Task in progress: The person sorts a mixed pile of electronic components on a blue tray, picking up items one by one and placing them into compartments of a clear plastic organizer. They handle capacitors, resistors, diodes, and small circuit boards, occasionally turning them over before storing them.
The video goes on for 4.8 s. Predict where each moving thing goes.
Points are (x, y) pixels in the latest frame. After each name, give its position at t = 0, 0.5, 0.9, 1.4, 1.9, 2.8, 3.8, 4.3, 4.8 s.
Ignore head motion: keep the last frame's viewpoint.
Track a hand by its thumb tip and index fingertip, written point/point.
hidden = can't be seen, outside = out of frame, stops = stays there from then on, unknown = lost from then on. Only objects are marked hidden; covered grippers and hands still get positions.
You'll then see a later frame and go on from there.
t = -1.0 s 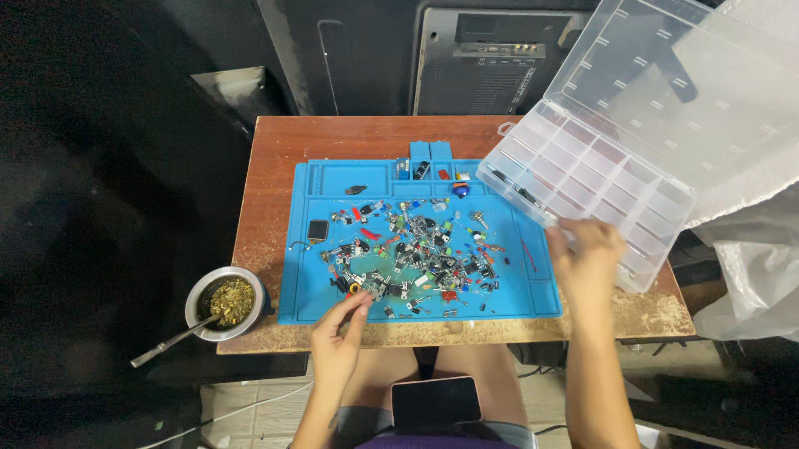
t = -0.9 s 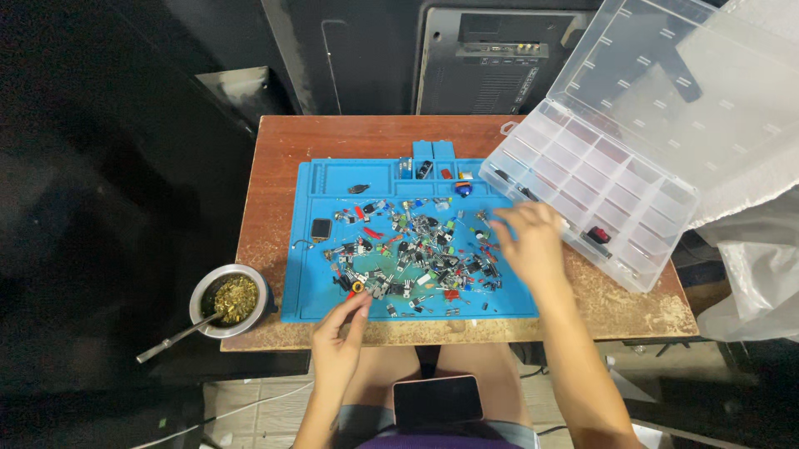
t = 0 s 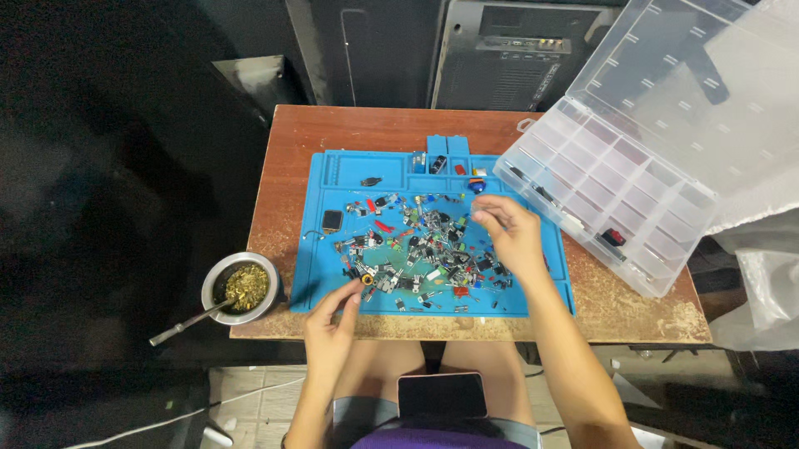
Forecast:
white rectangular ceramic resistor: (433, 274) (433, 274) (433, 274) (436, 275) (437, 273) (435, 272) (447, 271) (450, 273) (464, 276)
tiny wire-leaded component: hidden (487, 250) (488, 262) (565, 254) hidden hidden hidden hidden hidden
left hand: (356, 297)/(360, 283) (407, 278)/(416, 266) (438, 283)/(432, 270) (435, 281)/(432, 272) (434, 278)/(435, 273) (434, 277)/(432, 271) (442, 275)/(442, 262) (459, 278)/(447, 252) (456, 273)/(462, 259)
right hand: (476, 215)/(476, 203) (490, 259)/(492, 235) (488, 272)/(494, 253) (563, 257)/(565, 252) (662, 270)/(655, 259) (656, 277)/(653, 267) (448, 270)/(448, 257) (465, 274)/(446, 255) (465, 278)/(465, 265)

